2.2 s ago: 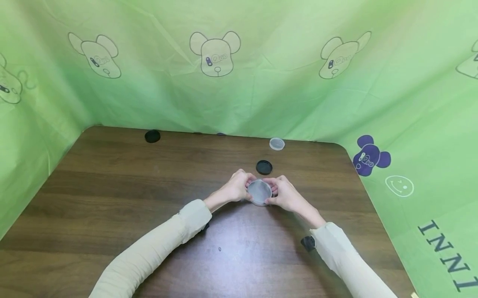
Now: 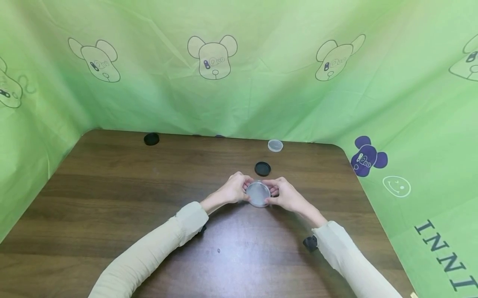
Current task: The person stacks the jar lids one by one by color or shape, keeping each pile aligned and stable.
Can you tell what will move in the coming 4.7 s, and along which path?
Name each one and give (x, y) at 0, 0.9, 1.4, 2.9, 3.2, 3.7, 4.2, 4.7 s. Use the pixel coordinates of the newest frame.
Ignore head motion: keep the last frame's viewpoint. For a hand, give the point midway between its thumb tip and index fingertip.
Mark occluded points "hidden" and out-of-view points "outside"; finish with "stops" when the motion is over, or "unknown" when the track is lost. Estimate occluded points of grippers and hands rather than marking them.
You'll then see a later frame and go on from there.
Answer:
left hand: (264, 190) (262, 187) (260, 182) (264, 160) (263, 155) (269, 151) (275, 149) (277, 148)
right hand: (277, 192) (280, 186) (281, 183) (290, 162) (289, 157) (295, 155) (300, 150) (301, 147)

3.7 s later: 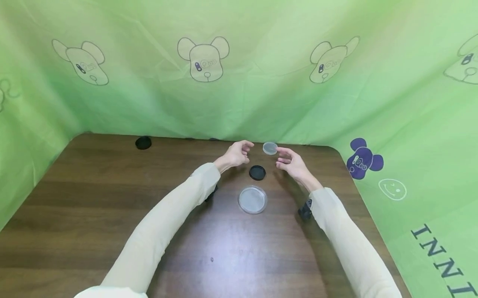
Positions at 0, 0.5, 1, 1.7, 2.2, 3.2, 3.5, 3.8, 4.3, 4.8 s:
left hand: (263, 154) (270, 152) (272, 151) (277, 149) (277, 149) (278, 151) stops
right hand: (290, 158) (296, 152) (296, 149) (291, 148) (287, 149) (284, 152) stops

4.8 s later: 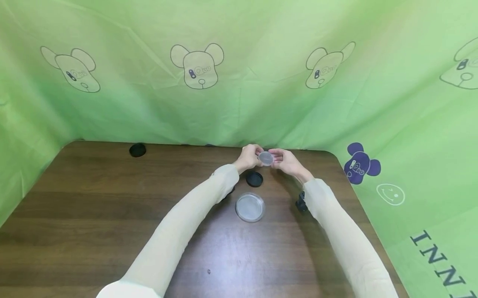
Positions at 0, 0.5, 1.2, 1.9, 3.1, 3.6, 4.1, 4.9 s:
small translucent lid: (265, 158) (263, 157) (264, 158) (264, 164) (259, 173) (255, 183) (250, 194) (248, 203)
left hand: (275, 159) (274, 157) (274, 158) (273, 163) (268, 173) (264, 185) (259, 193) (257, 202)
right hand: (282, 159) (281, 156) (280, 158) (280, 164) (276, 173) (272, 185) (268, 193) (266, 202)

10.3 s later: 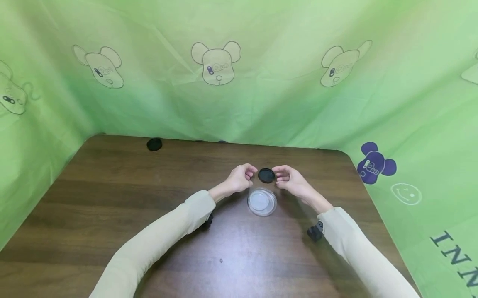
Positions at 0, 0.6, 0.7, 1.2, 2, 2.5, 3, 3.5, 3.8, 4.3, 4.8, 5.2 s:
black lid: (266, 175) (266, 175) (266, 175) (266, 174) (267, 174) (266, 173) (267, 170) (264, 172) (261, 171) (255, 172) (243, 176) (232, 186)
left hand: (266, 179) (271, 174) (272, 172) (276, 174) (277, 175) (277, 174) (278, 171) (275, 173) (272, 173) (265, 173) (254, 178) (243, 187)
right hand: (287, 177) (287, 176) (286, 174) (283, 175) (283, 175) (283, 174) (284, 171) (282, 172) (278, 172) (271, 172) (259, 176) (248, 185)

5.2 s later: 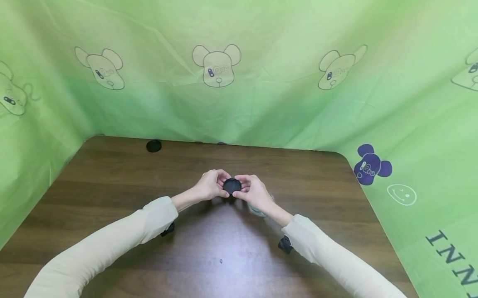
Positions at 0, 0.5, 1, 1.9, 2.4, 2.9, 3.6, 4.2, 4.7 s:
black lid: (232, 186) (224, 188) (211, 191) (197, 198) stops
left hand: (242, 188) (233, 190) (220, 192) (207, 199) (205, 199) (204, 199) (205, 198) (195, 190) (182, 177)
right hand: (247, 185) (238, 188) (227, 190) (213, 197) (212, 198) (211, 198) (210, 196) (209, 189) (203, 180)

